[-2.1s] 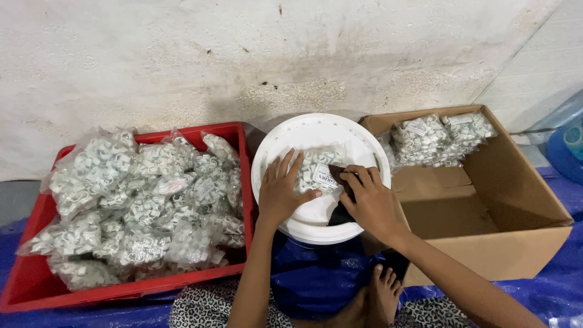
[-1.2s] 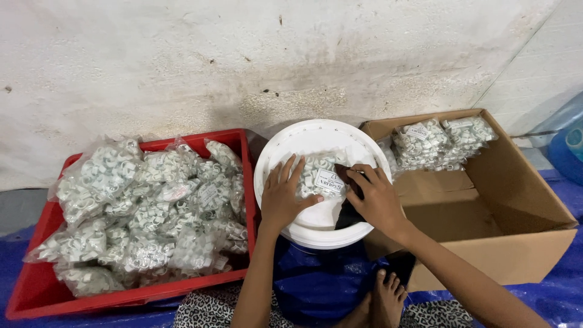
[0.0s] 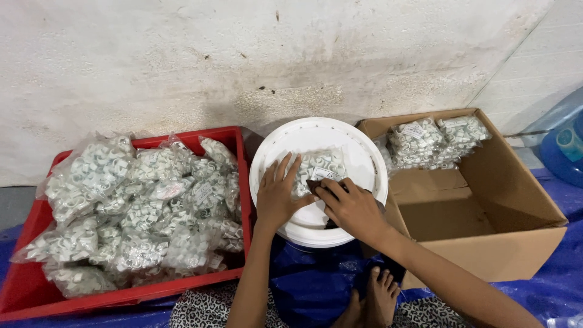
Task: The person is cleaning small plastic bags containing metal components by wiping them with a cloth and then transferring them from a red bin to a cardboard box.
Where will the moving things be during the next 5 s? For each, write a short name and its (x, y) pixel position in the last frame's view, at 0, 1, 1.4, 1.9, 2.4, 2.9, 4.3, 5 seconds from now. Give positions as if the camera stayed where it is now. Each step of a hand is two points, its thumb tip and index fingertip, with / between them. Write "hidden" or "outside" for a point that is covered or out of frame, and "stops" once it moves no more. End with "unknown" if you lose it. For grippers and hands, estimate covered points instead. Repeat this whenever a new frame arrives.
dark wiping cloth: (332, 200) (335, 196) (332, 201) (332, 201) (335, 198) (340, 198) (336, 196) (343, 194)
right hand: (328, 198)/(320, 189) (336, 194)/(328, 185) (333, 204)/(325, 198) (335, 201)/(326, 196) (338, 199)/(329, 191) (341, 193)/(335, 180) (338, 193)/(330, 187) (343, 181)/(339, 169)

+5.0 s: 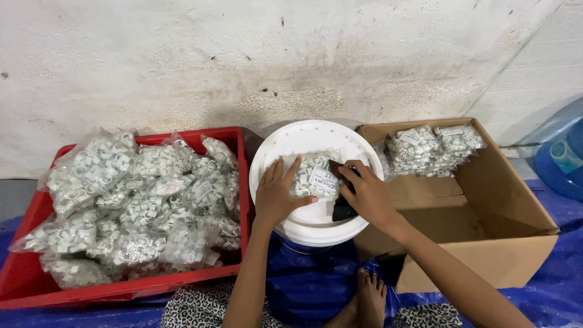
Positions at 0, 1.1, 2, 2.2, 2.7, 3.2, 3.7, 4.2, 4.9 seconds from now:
dark wiping cloth: (343, 195) (343, 193) (348, 190) (344, 190) (343, 196) (342, 196) (333, 197) (329, 197) (338, 194)
right hand: (344, 182)/(339, 170) (340, 173)/(334, 162) (337, 166)/(332, 160) (338, 174)/(331, 163) (344, 185)/(338, 168) (345, 188)/(338, 178) (336, 201)/(328, 191) (331, 202)/(323, 192) (340, 192)/(334, 181)

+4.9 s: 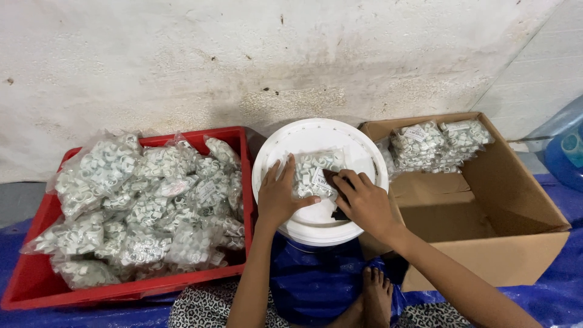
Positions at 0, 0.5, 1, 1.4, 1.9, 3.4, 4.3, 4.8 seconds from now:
dark wiping cloth: (339, 193) (336, 192) (329, 197) (319, 198) (317, 197) (338, 202) (344, 203) (338, 199)
left hand: (322, 201)/(290, 157) (321, 200)/(289, 157) (317, 202)/(290, 157) (306, 203)/(288, 156) (311, 203)/(289, 157) (321, 203)/(289, 157) stops
right hand: (341, 190)/(334, 180) (338, 192)/(331, 181) (327, 201)/(320, 193) (315, 206)/(306, 201) (315, 205)/(306, 198) (342, 189)/(336, 178) (345, 188)/(339, 178) (340, 196)/(334, 186)

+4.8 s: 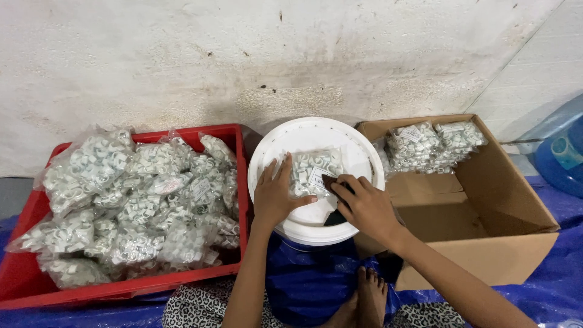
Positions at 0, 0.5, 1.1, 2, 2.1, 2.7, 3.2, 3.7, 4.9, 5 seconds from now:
dark wiping cloth: (338, 200) (348, 199) (340, 199) (329, 199) (331, 199) (324, 199) (325, 200) (326, 200) (341, 200) (346, 198)
right hand: (340, 197)/(333, 187) (350, 193)/(349, 181) (342, 195)/(340, 181) (330, 201)/(322, 189) (333, 198)/(327, 184) (327, 199)/(320, 185) (330, 198)/(321, 186) (330, 202)/(320, 192) (347, 195)/(340, 182) (351, 188)/(345, 174)

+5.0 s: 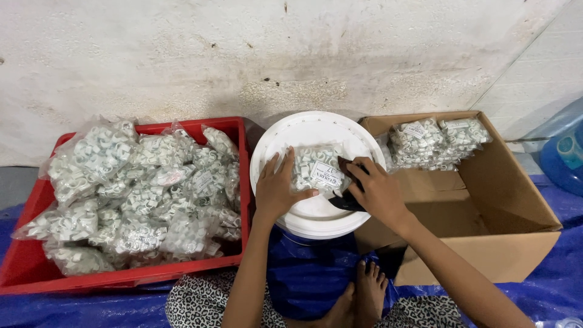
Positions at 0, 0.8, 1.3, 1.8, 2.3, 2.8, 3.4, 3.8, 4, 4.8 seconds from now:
dark wiping cloth: (349, 191) (337, 194) (320, 191) (314, 190) (314, 192) (323, 196) (344, 191) (335, 196) (344, 193) (334, 196)
left hand: (320, 193)/(290, 150) (320, 194)/(288, 150) (318, 194)/(288, 150) (317, 194)/(288, 150) (314, 195)/(289, 149) (319, 197)/(290, 150) (322, 192)/(293, 151) (302, 158)/(295, 157) (305, 158)/(304, 145) (300, 155)/(296, 143)
right hand: (353, 180)/(347, 167) (340, 177)/(332, 163) (319, 187)/(311, 174) (315, 196)/(306, 181) (314, 190)/(305, 179) (325, 186)/(318, 174) (350, 181)/(347, 167) (340, 196)/(333, 186) (351, 184)/(347, 170) (341, 195)/(333, 183)

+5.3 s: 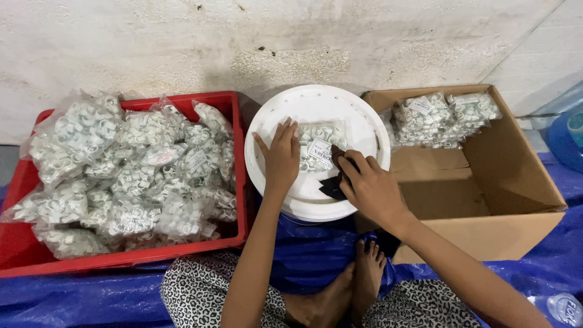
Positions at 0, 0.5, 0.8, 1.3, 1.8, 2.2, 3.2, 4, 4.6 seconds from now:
dark wiping cloth: (336, 178) (340, 178) (336, 179) (329, 180) (331, 181) (330, 180) (354, 175) (358, 196) (357, 194)
left hand: (297, 132)/(297, 125) (303, 132)/(288, 121) (302, 132)/(290, 124) (300, 132)/(295, 130) (302, 134)/(295, 131) (302, 135)/(295, 131) (325, 143)/(284, 119) (312, 142)/(296, 132) (309, 134)/(317, 131)
right hand: (346, 175)/(340, 160) (347, 172)/(344, 154) (345, 173)/(338, 159) (337, 182)/(330, 166) (338, 183)/(329, 170) (338, 183)/(330, 170) (359, 161)/(352, 150) (350, 187)/(340, 171) (354, 170)/(344, 158)

